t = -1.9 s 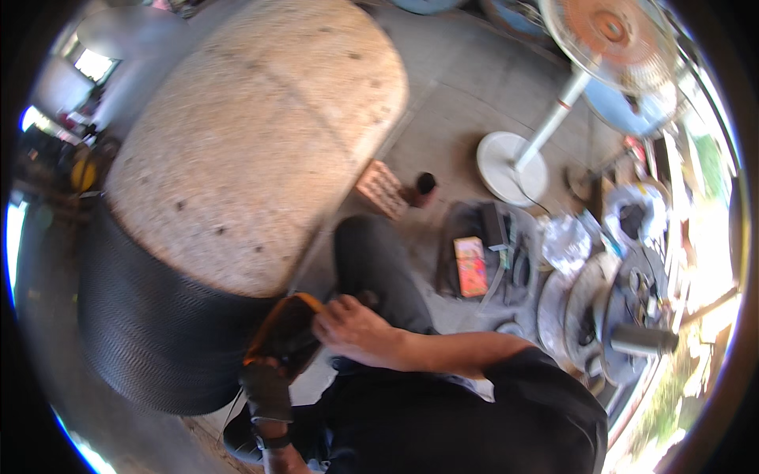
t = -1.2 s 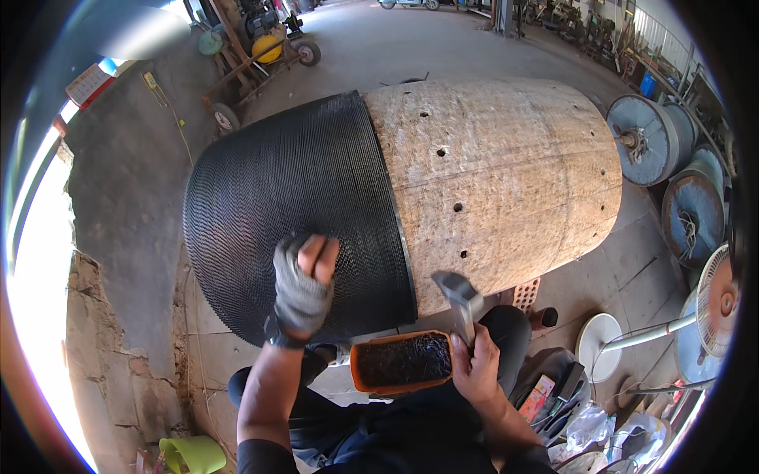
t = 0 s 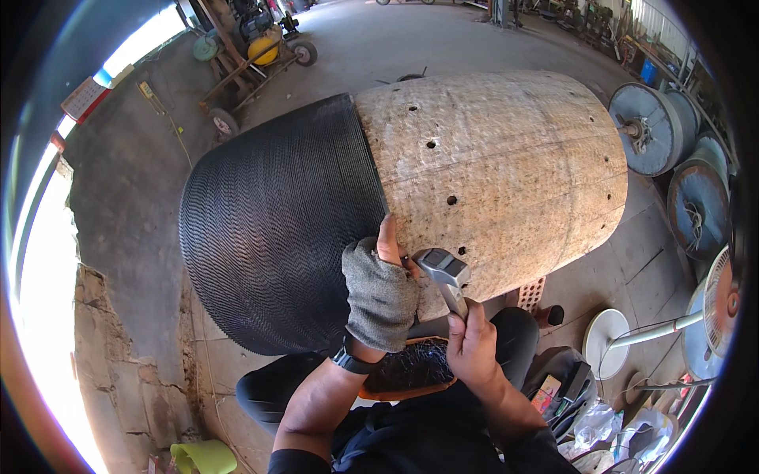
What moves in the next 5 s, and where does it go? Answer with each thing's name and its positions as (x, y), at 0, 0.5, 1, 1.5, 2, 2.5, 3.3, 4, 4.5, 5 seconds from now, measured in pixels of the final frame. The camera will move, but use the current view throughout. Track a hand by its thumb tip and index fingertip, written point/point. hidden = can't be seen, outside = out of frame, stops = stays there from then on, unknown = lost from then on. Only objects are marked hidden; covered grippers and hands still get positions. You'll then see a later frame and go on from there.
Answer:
steel hammer with wooden handle: (449, 284) (479, 294) (460, 277) (541, 344) (450, 287) (524, 340) (459, 304) (450, 296) (454, 295) (486, 310)
large wooden drum half wrapped in black strip: (396, 201) (396, 201) (396, 201) (396, 201) (396, 201) (398, 207) (407, 228) stops
left hand: (409, 271)/(391, 216) (412, 312)/(394, 268) (415, 364)/(410, 361) (417, 372)/(410, 371) (327, 262)/(321, 246) (334, 254)/(332, 233) (404, 297)/(413, 268) (418, 288)/(401, 248) (432, 371)/(432, 353) (437, 368)/(432, 369)
right hand: (449, 314)/(458, 300) (467, 319)/(472, 311) (459, 310)/(464, 308) (490, 335)/(487, 328) (455, 319)/(457, 314) (468, 330)/(473, 323) (460, 335)/(469, 332) (454, 331)/(466, 320) (456, 328)/(463, 321) (460, 326)/(468, 322)

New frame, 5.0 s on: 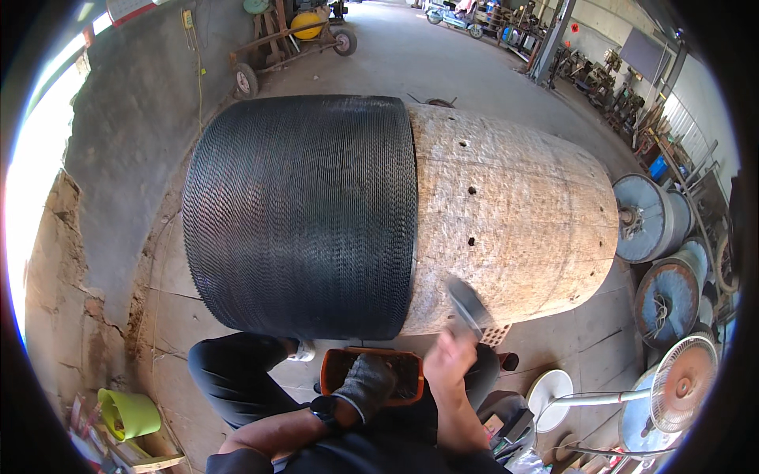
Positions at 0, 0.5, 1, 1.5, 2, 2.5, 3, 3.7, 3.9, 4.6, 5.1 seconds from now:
steel hammer with wooden handle: (466, 314) (474, 314) (444, 290) (467, 315) (456, 313) (441, 324) (434, 313) (478, 356) (448, 319) (466, 333) (458, 314)
large wooden drum half wrapped in black strip: (408, 217) (408, 217) (408, 217) (408, 217) (410, 224) (408, 234) stops
left hand: (391, 371)/(384, 371) (390, 370)/(381, 371) (407, 384)/(394, 379) (370, 318)/(385, 306) (337, 242)/(349, 222) (396, 306)/(419, 287) (409, 301)/(413, 260) (394, 397)/(394, 387) (389, 386)/(385, 383) (401, 397)/(399, 387) (369, 295)/(375, 285)
right hand: (437, 325)/(444, 323) (451, 336)/(452, 332) (440, 326)/(443, 323) (446, 340)/(450, 337) (442, 334)/(451, 328) (432, 353)/(444, 346) (430, 350)/(440, 342) (444, 362)/(447, 355) (436, 354)/(436, 354) (446, 355)/(440, 356) (447, 348)/(438, 344)

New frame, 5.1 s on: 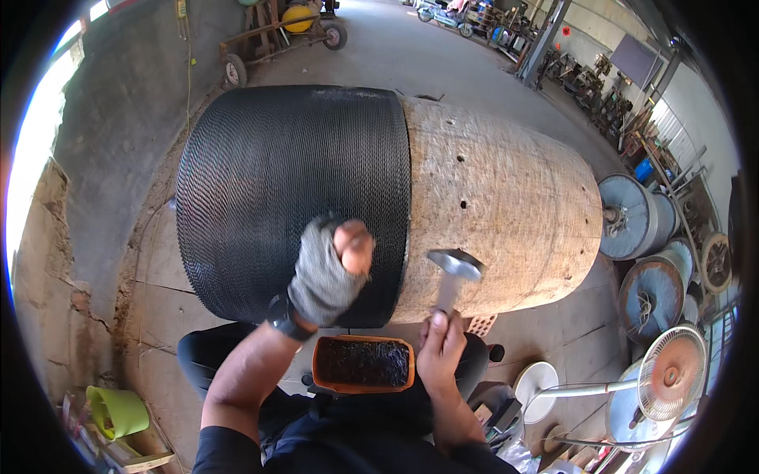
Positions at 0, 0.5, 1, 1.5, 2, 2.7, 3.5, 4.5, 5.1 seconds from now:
steel hammer with wooden handle: (451, 281) (433, 288) (482, 324) (432, 287) (428, 313) (432, 323) (444, 317) (455, 331) (419, 330)
large wooden drum half wrapped in black strip: (400, 207) (401, 204) (402, 201) (397, 213) (398, 224) (398, 224) (398, 224) (398, 222) (399, 249)
left hand: (362, 255)/(370, 240) (358, 205)/(366, 186) (357, 200)/(367, 182) (343, 184)/(351, 164) (386, 298)/(411, 272) (399, 297)/(401, 252) (382, 369)/(374, 369) (355, 265)/(369, 249) (367, 286)/(386, 272)
right hand: (441, 315)/(431, 313) (428, 316)/(434, 316) (451, 338)/(447, 330) (425, 314)/(433, 313) (422, 343)/(428, 344) (421, 347)/(432, 345) (430, 347)/(428, 350) (438, 352)/(437, 350) (415, 354)/(426, 352)

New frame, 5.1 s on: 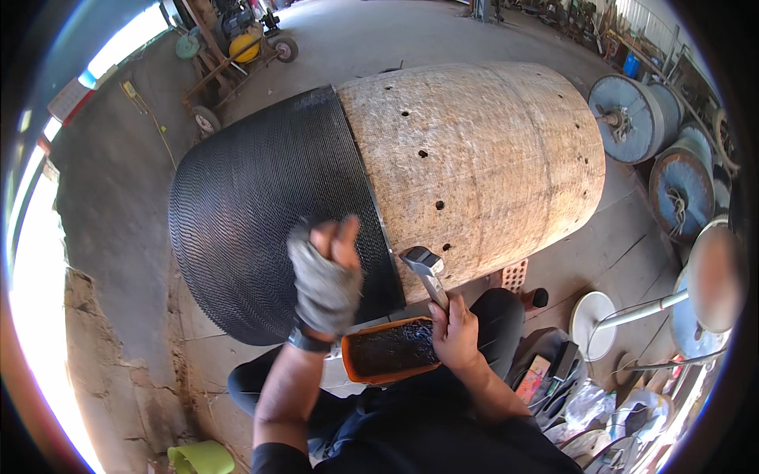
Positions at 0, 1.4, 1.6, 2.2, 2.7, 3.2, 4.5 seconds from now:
steel hammer with wooden handle: (428, 277) (431, 282) (430, 280) (493, 304) (449, 289) (496, 313) (441, 298)
left hand: (345, 241)/(351, 218) (412, 350)/(408, 328) (414, 351)/(405, 349) (413, 342)/(411, 343) (412, 343)/(410, 341) (413, 339)/(406, 340) (383, 291)/(389, 269)
right hand: (432, 305)/(443, 299) (437, 310)/(442, 305) (439, 308)/(444, 304) (449, 313)/(450, 309) (444, 314)/(450, 315) (452, 313)/(458, 313) (441, 324)/(450, 324)

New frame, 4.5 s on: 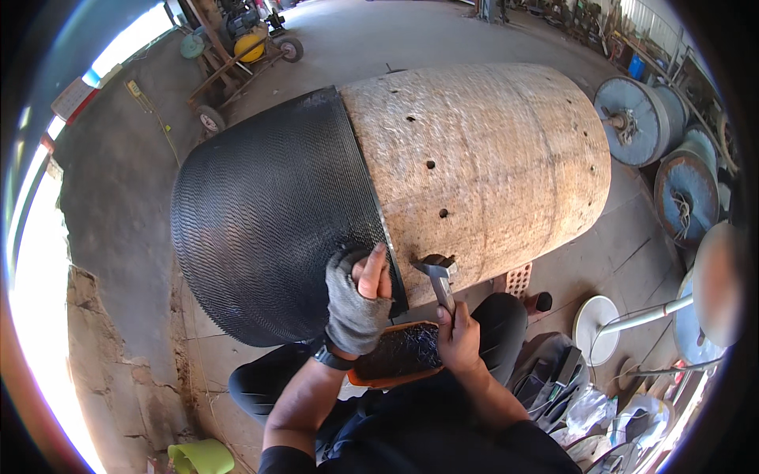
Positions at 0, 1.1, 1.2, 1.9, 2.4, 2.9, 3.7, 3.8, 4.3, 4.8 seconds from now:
steel hammer with wooden handle: (440, 282) (454, 283) (432, 276) (465, 272) (457, 285) (491, 298) (457, 289) (459, 293) (444, 304) (440, 301)
large wooden drum half wrapped in black strip: (383, 192) (383, 192) (383, 192) (383, 192) (383, 192) (385, 201) (393, 218) stops
left hand: (374, 267)/(378, 237) (403, 318)/(395, 288) (416, 344)/(415, 324) (435, 362)/(425, 359) (431, 356)/(427, 347) (343, 258)/(341, 240) (342, 263)/(352, 243) (377, 288)/(386, 270) (401, 298)/(402, 268) (406, 294)/(395, 258)
right hand: (439, 310)/(449, 310) (444, 311)/(451, 303) (442, 310)/(448, 307) (457, 294)/(446, 310) (452, 316)/(458, 311) (455, 315)/(459, 307) (452, 311)/(461, 304) (453, 321)/(463, 316) (446, 329)/(457, 314) (443, 331)/(454, 322)

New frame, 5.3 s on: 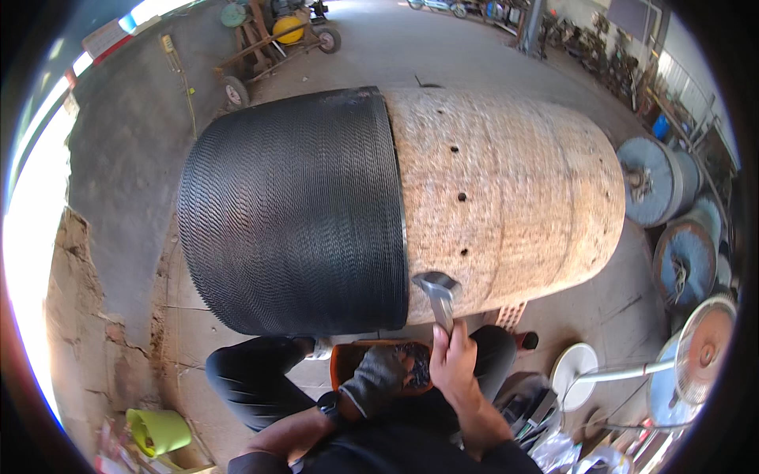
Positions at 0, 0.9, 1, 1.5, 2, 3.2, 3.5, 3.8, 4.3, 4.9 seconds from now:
steel hammer with wooden handle: (440, 300) (454, 303) (450, 304) (488, 341) (447, 301) (433, 330) (425, 321) (444, 324) (440, 319) (495, 361)
large wooden drum half wrapped in black strip: (401, 209) (401, 209) (401, 209) (401, 209) (406, 214) (402, 244) stops
left hand: (411, 375)/(406, 365) (417, 364)/(408, 361) (413, 370)/(405, 367) (360, 271)/(376, 248) (320, 241)/(331, 225) (398, 306)/(406, 281) (400, 309)/(402, 274) (406, 327)/(398, 294) (403, 392)/(397, 388) (384, 353)/(387, 349)
right hand: (439, 331)/(447, 324) (443, 329)/(450, 330) (446, 333)/(451, 335) (449, 335)/(454, 328) (440, 330)/(451, 327) (426, 356)/(436, 349) (428, 352)/(438, 344) (439, 353)/(447, 347) (435, 349)/(439, 345) (453, 366)/(453, 361)

